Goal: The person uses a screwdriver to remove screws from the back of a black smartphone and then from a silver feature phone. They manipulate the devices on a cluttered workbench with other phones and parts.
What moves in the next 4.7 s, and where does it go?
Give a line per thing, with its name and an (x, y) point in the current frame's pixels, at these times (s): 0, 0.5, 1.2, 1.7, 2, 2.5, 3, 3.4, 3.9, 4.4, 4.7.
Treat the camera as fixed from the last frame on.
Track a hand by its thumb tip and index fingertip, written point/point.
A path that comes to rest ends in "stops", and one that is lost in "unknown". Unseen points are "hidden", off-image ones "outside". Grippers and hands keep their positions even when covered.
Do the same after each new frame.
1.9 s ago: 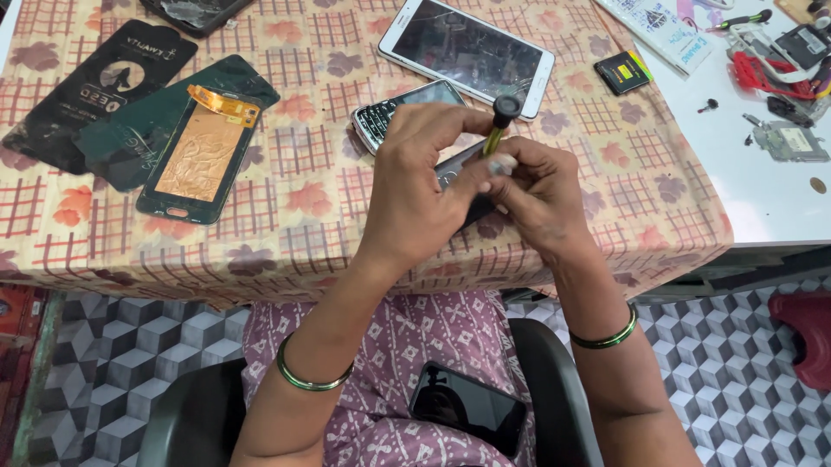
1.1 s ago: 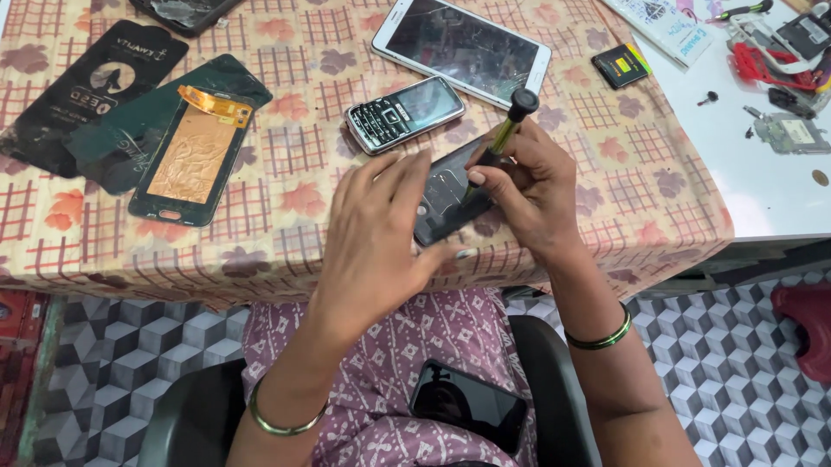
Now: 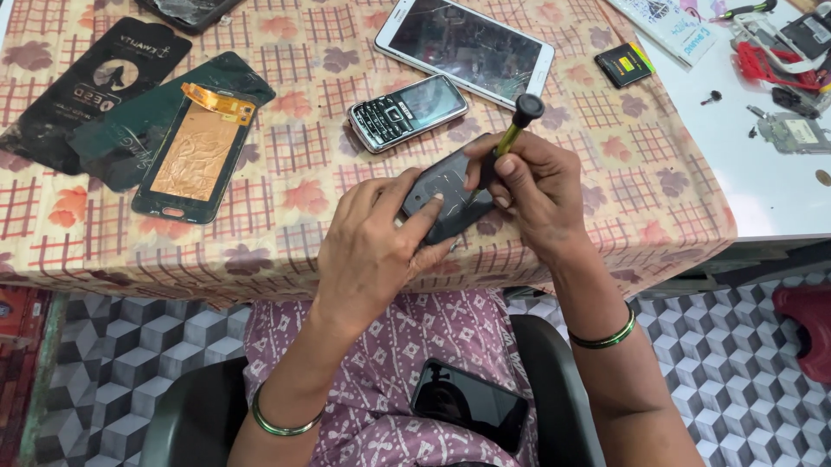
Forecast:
green and black screwdriver: (500, 150) (501, 166) (500, 157) (499, 158) (499, 166) (497, 167) (501, 161) (503, 169) (504, 177) stops
right hand: (498, 152)/(472, 149) (468, 187)/(491, 159) (485, 160)/(497, 146) (510, 150)/(489, 152) (520, 162)/(476, 162) (504, 168)/(489, 159) (508, 162)/(493, 158) (519, 166)/(484, 156) (503, 183)/(499, 171) (508, 180)/(504, 173) (527, 175)/(486, 170)

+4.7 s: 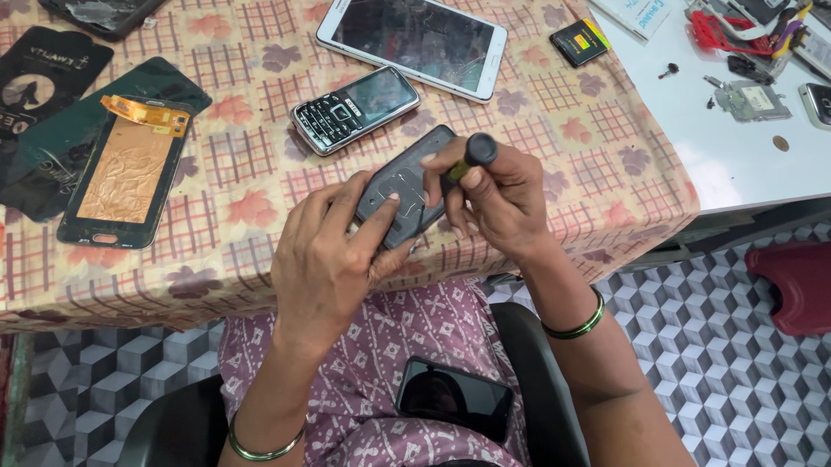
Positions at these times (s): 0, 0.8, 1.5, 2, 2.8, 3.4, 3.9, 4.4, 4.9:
green and black screwdriver: (454, 174) (456, 173) (459, 172) (458, 176) (463, 173) (488, 144) (533, 133) (547, 163) (532, 183)
left hand: (407, 250)/(391, 201) (407, 249)/(391, 204) (409, 249)/(389, 205) (409, 249)/(389, 205) (409, 249)/(389, 200) (411, 248)/(389, 201) (407, 245)/(382, 201) (404, 241)/(377, 191) (410, 245)/(372, 195)
right hand: (475, 171)/(436, 167) (479, 171)/(441, 167) (485, 162)/(433, 161) (466, 172)/(447, 169) (452, 182)/(460, 163) (504, 138)/(493, 134) (542, 130)/(532, 126) (562, 159)/(559, 152) (552, 193)/(549, 179)

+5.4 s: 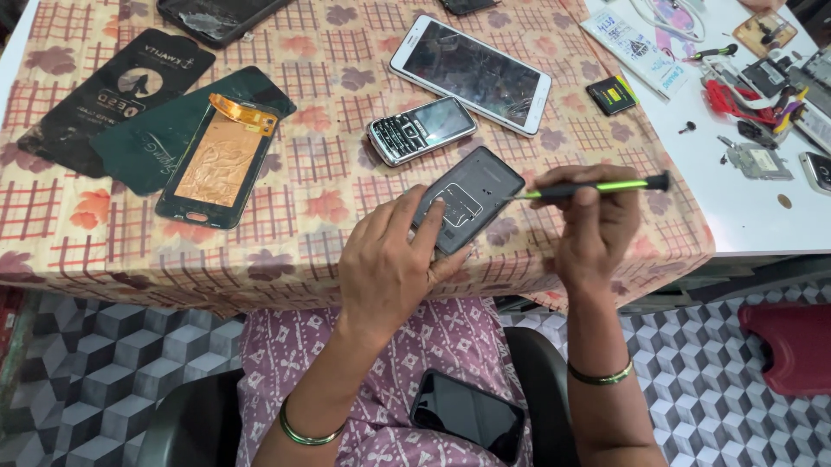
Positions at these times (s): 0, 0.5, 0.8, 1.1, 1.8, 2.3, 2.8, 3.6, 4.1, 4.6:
green and black screwdriver: (584, 189) (601, 204) (606, 214) (613, 217) (612, 232) (606, 241) (608, 240) (583, 213) (542, 223) (529, 227)
black smartphone back panel: (465, 200) (465, 198) (469, 196) (476, 188) (494, 39) (513, 19) (521, 20) stops
silver feature phone: (422, 130) (422, 130) (422, 130) (422, 130) (422, 130) (422, 130) (422, 130) (441, 154) (470, 171) (470, 171)
left hand: (468, 248)/(434, 202) (473, 258)/(431, 198) (465, 252)/(426, 195) (457, 248)/(422, 182) (485, 66)/outside (503, 42)/outside (501, 68)/(482, 8) (434, 192)/(422, 119) (454, 115)/(451, 57) (467, 114)/(469, 59)
right hand: (585, 189)/(584, 176) (605, 206)/(613, 194) (614, 214)/(612, 209) (631, 215)/(621, 209) (626, 231)/(618, 225) (616, 237)/(614, 236) (606, 233)/(617, 233) (569, 211)/(590, 206) (529, 220)/(542, 209) (514, 219)/(526, 207)

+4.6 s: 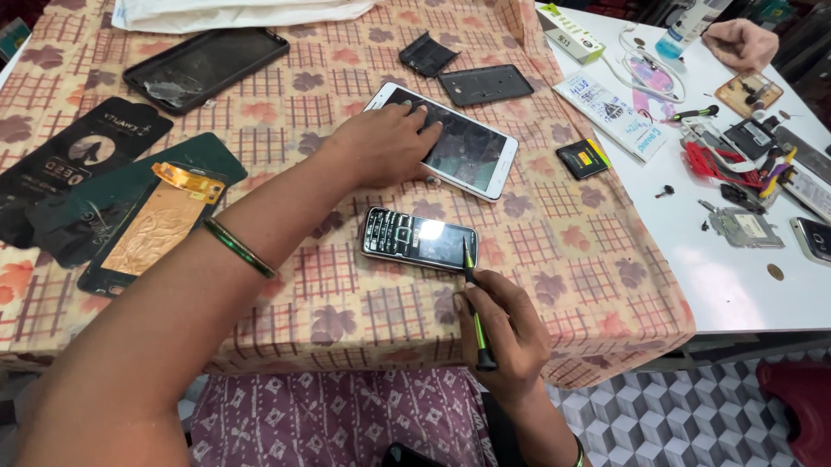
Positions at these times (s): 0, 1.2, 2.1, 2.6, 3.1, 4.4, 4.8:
green and black screwdriver: (475, 306) (529, 322) (533, 330) (511, 346) (498, 350) (485, 331) (488, 331)
white tablet with cracked screen: (439, 140) (414, 157) stops
left hand: (429, 177)/(431, 123) (410, 285)/(415, 234) (399, 268)/(416, 234) (387, 268)/(398, 244) (387, 266)/(398, 243) (398, 268)/(411, 227) (397, 267)/(413, 227)
right hand: (462, 296)/(472, 285) (527, 307)/(531, 298) (509, 300)/(522, 298) (482, 314)/(500, 311) (482, 312)/(499, 315) (466, 304)/(482, 303) (466, 303)/(485, 300)

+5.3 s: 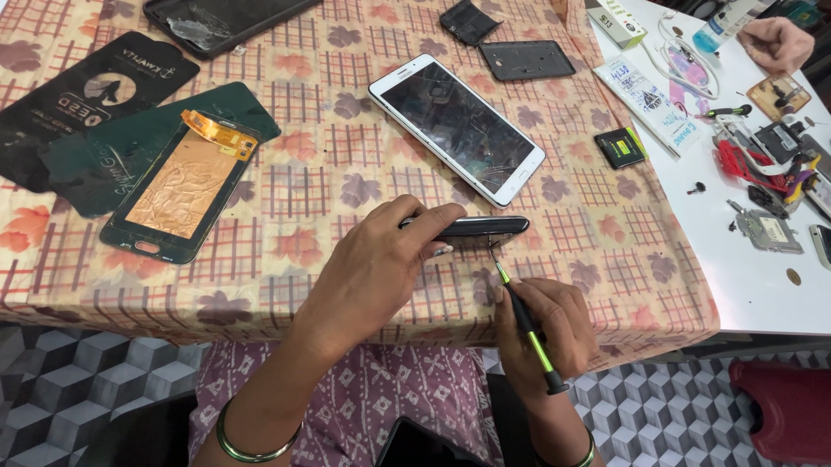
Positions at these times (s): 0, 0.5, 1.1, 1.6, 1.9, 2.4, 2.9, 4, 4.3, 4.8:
green and black screwdriver: (523, 319) (527, 321) (524, 320) (533, 334) (529, 332) (520, 323) (530, 334) (505, 336) (516, 331) (520, 333)
silver feature phone: (467, 227) (468, 228) (469, 230) (468, 233) (468, 239) (469, 239) (466, 233) (480, 252) (485, 256) (484, 266)
left hand: (438, 246)/(456, 205) (441, 247)/(458, 206) (441, 251)/(458, 211) (441, 253)/(459, 213) (441, 262)/(453, 221) (412, 257)/(449, 217) (430, 255)/(432, 212) (419, 264)/(431, 241) (436, 286)/(442, 249) (445, 309)/(450, 254)
right hand: (502, 284)/(520, 284) (504, 286)/(521, 285) (501, 285)/(519, 284) (506, 297)/(526, 296) (510, 298)/(526, 296) (500, 286)/(513, 285) (513, 298)/(529, 299) (491, 316)/(511, 316) (503, 312)/(524, 306) (503, 312)/(529, 309)

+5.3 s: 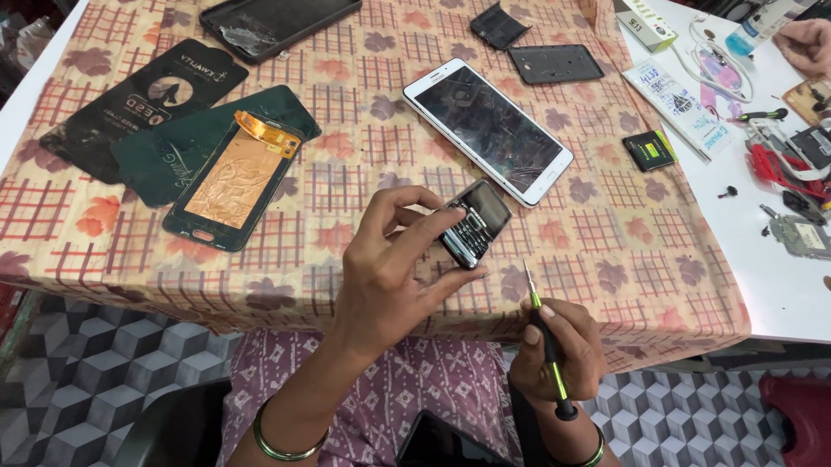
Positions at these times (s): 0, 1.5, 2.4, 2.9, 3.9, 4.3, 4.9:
green and black screwdriver: (545, 339) (566, 350) (562, 336) (570, 341) (561, 347) (579, 332) (587, 324)
silver feature phone: (471, 224) (483, 240) (485, 235) (485, 236) (482, 237) (484, 239) (490, 243)
left hand: (478, 272)/(455, 216) (463, 273)/(486, 265) (451, 259)/(489, 249) (457, 264)/(490, 254) (466, 275)/(491, 268) (470, 281)/(491, 269) (466, 304)/(476, 243)
right hand: (535, 320)/(550, 306) (543, 316)/(551, 309) (547, 318)/(549, 296) (557, 320)/(555, 299) (539, 323)/(547, 301) (562, 313)/(562, 294) (561, 300)/(580, 296)

